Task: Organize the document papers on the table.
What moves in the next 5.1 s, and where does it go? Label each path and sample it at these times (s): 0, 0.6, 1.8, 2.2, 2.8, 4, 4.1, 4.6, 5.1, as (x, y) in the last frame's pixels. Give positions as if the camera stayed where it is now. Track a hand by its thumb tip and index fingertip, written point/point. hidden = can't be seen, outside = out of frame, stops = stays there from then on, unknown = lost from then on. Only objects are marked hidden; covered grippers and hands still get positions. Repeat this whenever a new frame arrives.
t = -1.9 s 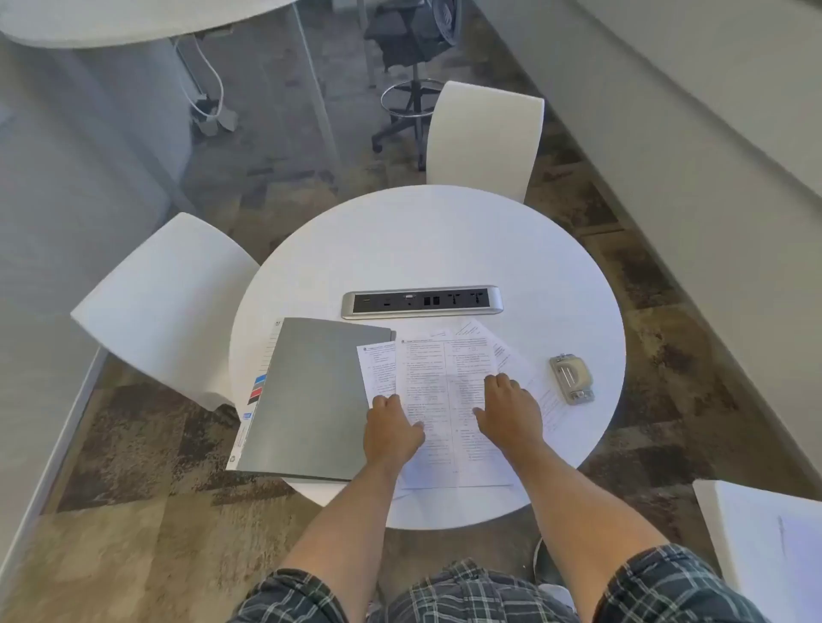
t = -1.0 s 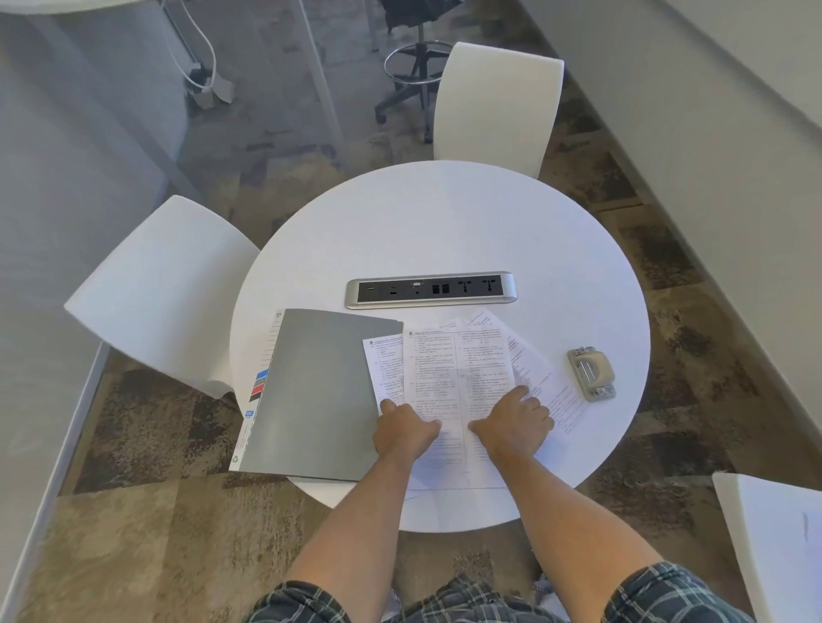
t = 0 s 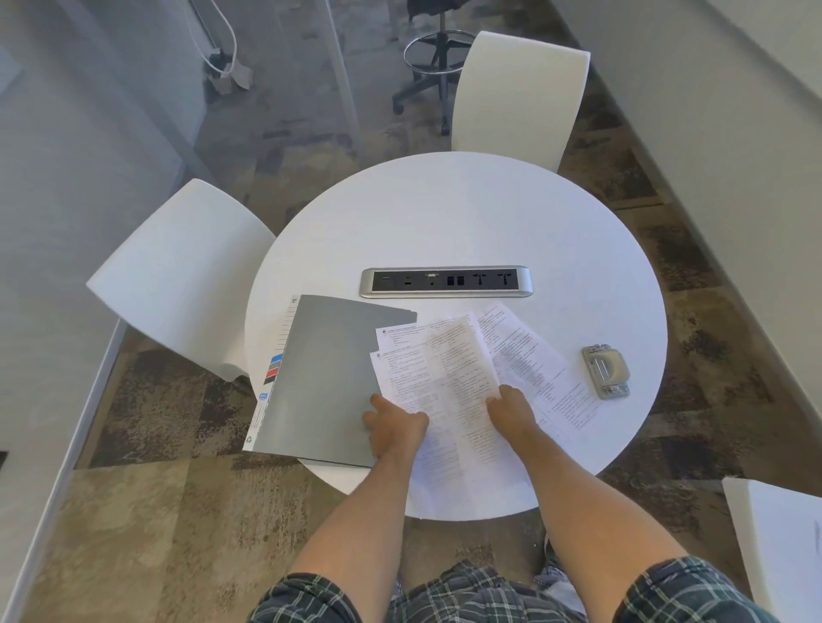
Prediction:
stack of printed papers: (447, 411) (454, 403) (445, 387) (456, 394) (460, 409) (483, 407) (485, 405) (488, 398) (478, 345)
left hand: (419, 419)/(385, 404) (421, 427)/(386, 420) (403, 403)/(412, 393) (412, 408)/(416, 395) (421, 423)/(424, 411) (436, 411)/(443, 408) (436, 414)/(444, 410) (436, 403)/(441, 390) (452, 370)/(442, 351)
right hand: (496, 402)/(489, 402) (504, 385)/(508, 374) (484, 369)/(503, 373) (505, 363)/(498, 380) (538, 405)/(566, 370) (528, 386)/(548, 393) (533, 387)/(539, 393) (539, 376)/(535, 384) (517, 367)/(512, 342)

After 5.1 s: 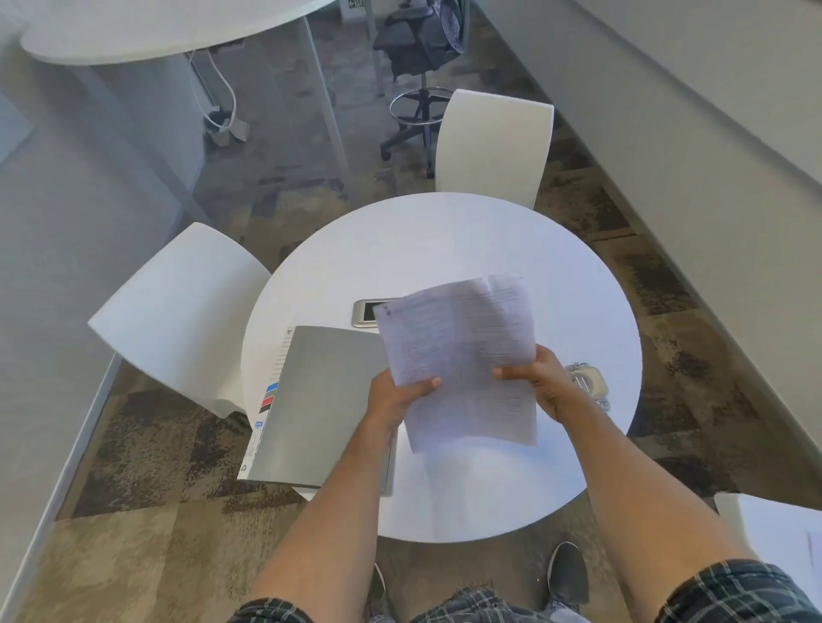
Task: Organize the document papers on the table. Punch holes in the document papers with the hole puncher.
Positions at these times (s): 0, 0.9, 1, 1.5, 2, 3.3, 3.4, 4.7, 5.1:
stack of printed papers: (462, 364) (473, 374) (480, 377) (478, 370) (474, 388) (475, 421) (475, 421) (456, 418) (461, 413)
metal hole puncher: (590, 384) (590, 384) (590, 384) (590, 384) (590, 384) (579, 375) (576, 375) (525, 405) (527, 404)
left hand: (439, 388)/(430, 371) (451, 409)/(443, 388) (449, 405)/(442, 384) (425, 404)/(430, 399) (420, 419)/(418, 416) (425, 430)/(414, 438) (431, 421)/(415, 433) (408, 426)/(408, 431) (415, 415)/(415, 417)
right hand: (499, 383)/(494, 360) (502, 399)/(505, 380) (502, 398)/(504, 375) (509, 386)/(509, 375) (509, 389)/(514, 388) (583, 380)/(597, 382) (586, 383)/(599, 381) (532, 398)/(545, 415) (532, 398)/(548, 418)

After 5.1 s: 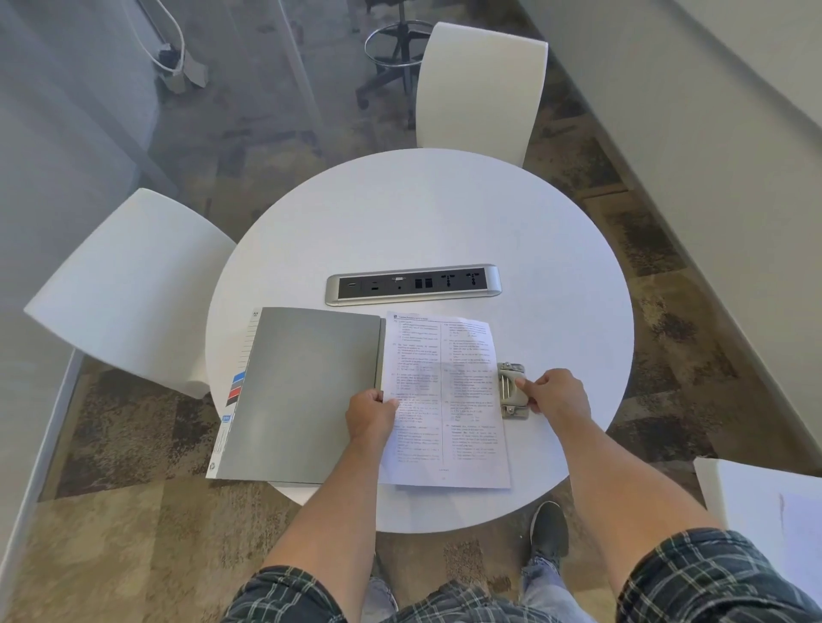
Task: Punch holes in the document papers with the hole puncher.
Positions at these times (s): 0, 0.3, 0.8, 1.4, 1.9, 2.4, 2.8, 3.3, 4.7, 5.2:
stack of printed papers: (443, 399) (450, 402) (453, 400) (460, 401) (459, 402) (459, 402) (460, 402) (459, 400) (438, 394) (449, 358)
left hand: (395, 402)/(395, 406) (401, 402)/(403, 405) (403, 402)/(404, 406) (410, 403)/(410, 409) (412, 404)/(409, 413) (412, 403)/(410, 411) (412, 403)/(410, 410) (412, 402)/(410, 410) (389, 402)/(391, 409) (433, 372)/(429, 378)
right hand: (519, 381)/(535, 402) (518, 381)/(538, 403) (517, 381)/(544, 401) (520, 384)/(534, 396) (514, 381)/(547, 400) (513, 381)/(552, 398) (513, 382)/(555, 399) (513, 382)/(551, 400) (513, 380)/(553, 394) (437, 354)/(434, 351)

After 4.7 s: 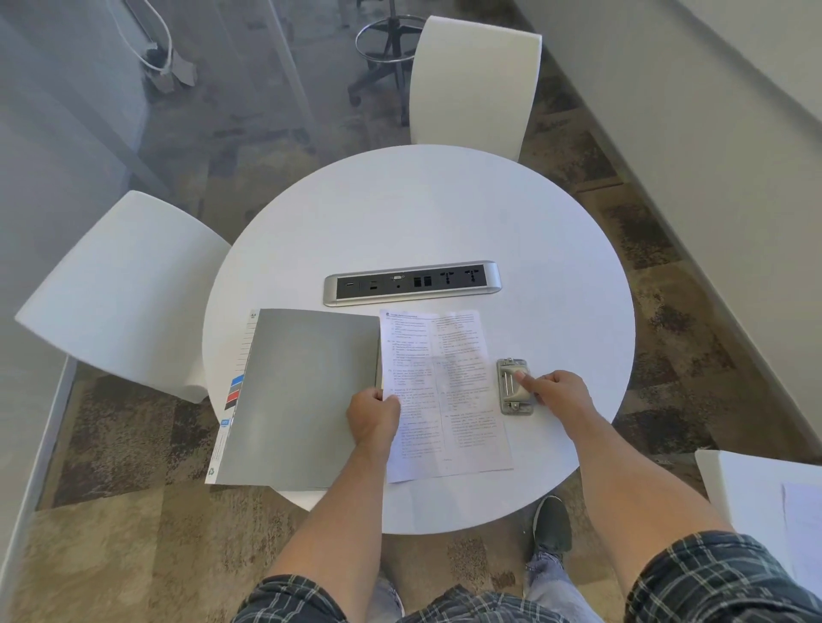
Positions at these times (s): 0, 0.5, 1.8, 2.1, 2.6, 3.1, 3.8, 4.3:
stack of printed papers: (441, 393) (452, 357) (444, 406) (444, 405) (453, 404) (466, 401) (462, 404) (457, 397)
left hand: (391, 403)/(393, 409) (436, 372)/(433, 378) (402, 392)/(400, 401) (401, 394)/(402, 393) (411, 392)/(411, 397) (421, 387)/(422, 395) (419, 390)/(420, 396) (415, 384)/(415, 391)
right hand: (515, 377)/(557, 391) (440, 354)/(436, 350) (533, 376)/(533, 380) (533, 375)/(531, 383) (531, 376)/(530, 386) (527, 379)/(532, 390) (525, 377)/(540, 392) (526, 375)/(539, 393)

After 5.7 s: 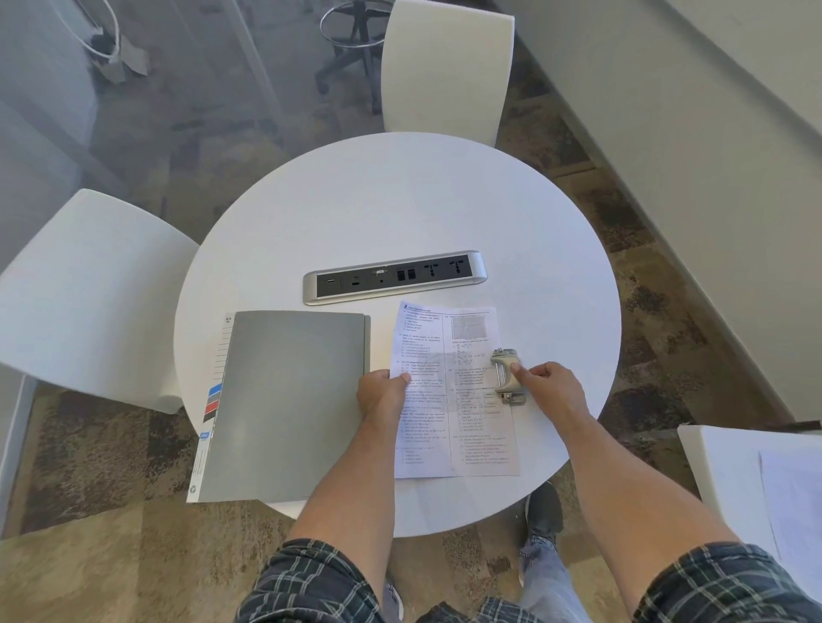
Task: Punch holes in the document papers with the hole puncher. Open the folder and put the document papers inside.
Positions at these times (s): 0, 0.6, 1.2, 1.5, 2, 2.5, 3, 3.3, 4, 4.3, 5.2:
stack of printed papers: (452, 389) (452, 386) (452, 386) (452, 386) (450, 385) (445, 386) (416, 387) (419, 391) (439, 399) (455, 414) (441, 399)
left hand: (409, 377)/(408, 383) (407, 377)/(406, 387) (407, 375)/(408, 384) (406, 374)/(407, 382) (406, 374)/(407, 383) (399, 374)/(399, 382) (369, 372)/(374, 377) (370, 378)/(373, 382) (357, 411)/(352, 410) (331, 512)/(318, 430) (300, 463)/(313, 422)
right hand: (516, 365)/(529, 381) (515, 364)/(535, 384) (510, 365)/(529, 384) (509, 364)/(529, 384) (501, 365)/(545, 384) (503, 371)/(536, 390) (523, 363)/(538, 379) (481, 363)/(494, 367) (482, 389)/(478, 385) (499, 403)/(494, 392) (489, 388)/(479, 381)

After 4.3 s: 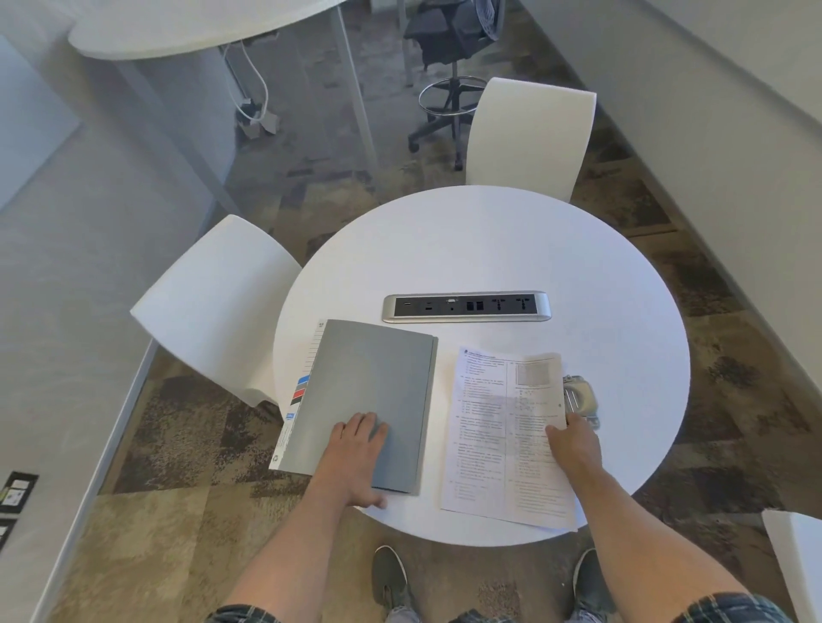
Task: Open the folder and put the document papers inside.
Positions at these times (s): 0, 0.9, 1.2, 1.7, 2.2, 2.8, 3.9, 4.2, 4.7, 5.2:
stack of printed papers: (509, 437) (497, 416) (509, 399) (485, 420) (488, 437) (489, 421) stops
grey ring binder folder: (360, 405) (361, 399) (375, 399) (385, 405) (382, 419) (385, 428) (381, 424) stops
left hand: (386, 502)/(383, 428) (370, 445)/(383, 414) (350, 433)/(351, 443) (357, 447)/(343, 438) (282, 463)/(285, 443) (288, 505)/(297, 503) (401, 446)/(394, 419) (408, 445)/(414, 439) (409, 449)/(411, 442) (415, 451)/(410, 445)
right hand: (553, 432)/(549, 423) (545, 414)/(535, 407) (558, 399)/(561, 403) (528, 409)/(525, 410) (529, 430)/(541, 426) (528, 410)/(543, 411) (459, 437)/(466, 402) (429, 436)/(417, 429) (425, 452)/(417, 442) (437, 445)/(418, 441)

